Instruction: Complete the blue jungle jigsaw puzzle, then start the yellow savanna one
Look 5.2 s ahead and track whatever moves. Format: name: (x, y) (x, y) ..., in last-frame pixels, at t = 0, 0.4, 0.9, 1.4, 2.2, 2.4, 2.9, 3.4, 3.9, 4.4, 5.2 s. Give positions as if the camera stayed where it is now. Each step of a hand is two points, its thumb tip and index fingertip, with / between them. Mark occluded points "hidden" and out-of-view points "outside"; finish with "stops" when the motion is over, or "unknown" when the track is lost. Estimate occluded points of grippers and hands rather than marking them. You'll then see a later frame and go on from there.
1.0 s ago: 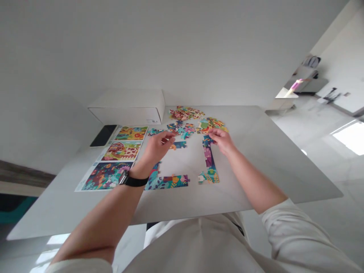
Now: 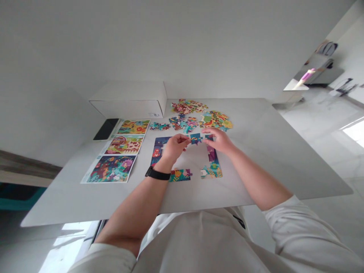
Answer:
left hand: (192, 141)/(188, 141) (194, 140)/(189, 141) (198, 149)/(199, 143) (201, 153)/(202, 144) (201, 153)/(203, 145) (201, 152)/(202, 144) (185, 149)/(183, 139) (185, 150)/(183, 140) (165, 130)/(168, 126) (171, 123)/(170, 116) (176, 120)/(172, 117)
right hand: (203, 140)/(202, 134) (202, 143)/(198, 136) (206, 142)/(204, 139) (212, 139)/(207, 138) (212, 139)/(205, 139) (212, 139)/(205, 140) (211, 140)/(205, 140) stops

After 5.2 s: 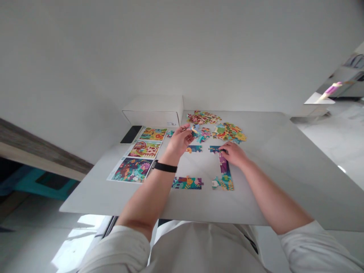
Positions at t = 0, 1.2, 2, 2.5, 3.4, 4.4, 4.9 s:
blue puzzle piece with yellow streaks: (193, 132) (211, 145) (210, 146) (202, 148) stops
left hand: (192, 130)/(189, 127) (210, 145)/(206, 150) (200, 144)/(203, 146) (197, 152)/(199, 147) (200, 154)/(201, 149) (201, 155)/(203, 149) (202, 157)/(204, 148)
right hand: (222, 152)/(218, 150) (215, 147)/(217, 148) (215, 151)/(211, 146) (210, 151)/(205, 149) (212, 150)/(207, 147) (213, 154)/(207, 152) (213, 154)/(206, 152)

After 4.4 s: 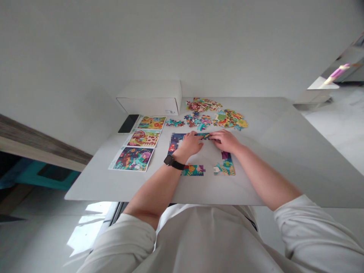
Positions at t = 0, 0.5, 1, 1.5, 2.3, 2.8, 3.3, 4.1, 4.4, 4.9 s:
right hand: (214, 141)/(207, 140) (213, 142)/(207, 140) (213, 145)/(208, 140) (213, 144)/(207, 139) (212, 144)/(207, 141) (211, 143)/(207, 140) (211, 143)/(206, 140) (219, 131)/(215, 138) stops

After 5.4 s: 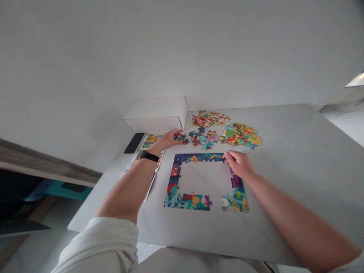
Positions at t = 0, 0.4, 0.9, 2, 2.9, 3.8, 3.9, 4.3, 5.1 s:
teal patterned puzzle piece: hidden hidden (207, 145) (207, 145) (207, 145) (213, 139) (216, 137) (217, 134) (212, 141)
left hand: (182, 143)/(182, 132) (185, 141)/(185, 130) (175, 141)/(174, 131) (181, 144)/(183, 136) (189, 140)/(190, 132) (195, 141)/(197, 134) (194, 141)/(197, 134) (195, 144)/(200, 138) (193, 137)/(193, 127)
right hand: (225, 153)/(224, 161) (224, 155)/(223, 162) (223, 155)/(222, 162) (223, 156)/(222, 163) (213, 146)/(209, 141) (214, 143)/(213, 136) (215, 140)/(215, 134) (217, 136)/(215, 131) (211, 146)/(209, 137)

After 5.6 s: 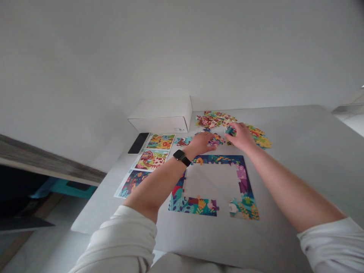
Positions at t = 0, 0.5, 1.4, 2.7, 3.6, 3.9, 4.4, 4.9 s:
teal patterned puzzle piece: (230, 131) (229, 133) (223, 138) hidden hidden hidden hidden hidden
blue and maroon puzzle piece: hidden hidden hidden hidden (197, 129) (204, 135) (215, 130) (216, 132)
left hand: (214, 148)/(214, 138) (199, 141)/(200, 134) (204, 146)/(206, 135) (195, 142)/(196, 136) (199, 133)/(195, 126) (201, 139)/(199, 129) (201, 139)/(198, 134) (197, 139)/(196, 135)
right hand: (226, 135)/(228, 125) (223, 137)/(225, 127) (219, 144)/(218, 132) (224, 134)/(221, 128) (219, 146)/(215, 141) (210, 136)/(209, 135) (215, 130)/(215, 133) (217, 133)/(215, 131)

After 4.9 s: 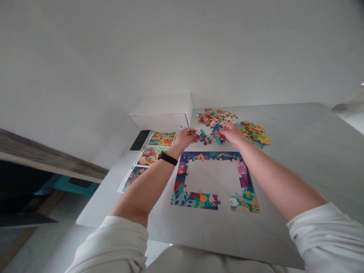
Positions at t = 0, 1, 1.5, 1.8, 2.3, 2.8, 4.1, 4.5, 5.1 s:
pink and purple puzzle piece: hidden hidden (195, 138) (195, 136) (192, 138) (182, 139) hidden hidden hidden
dark red puzzle piece: hidden hidden hidden hidden hidden hidden (184, 142) (178, 143) (169, 139)
left hand: (198, 136)/(197, 132) (197, 130)/(198, 127) (199, 133)/(200, 125) (201, 129)/(202, 123) (189, 144)/(194, 133) (184, 146)/(188, 133) (184, 139)/(183, 131) (179, 145)/(180, 135) (167, 141)/(168, 135)
right hand: (218, 130)/(216, 128) (213, 129)/(211, 127) (219, 130)/(216, 128) (221, 131)/(217, 131) (214, 133)/(211, 133) (196, 142)/(195, 136) (197, 142)/(193, 135) (199, 139)/(197, 133) (191, 143)/(189, 139)

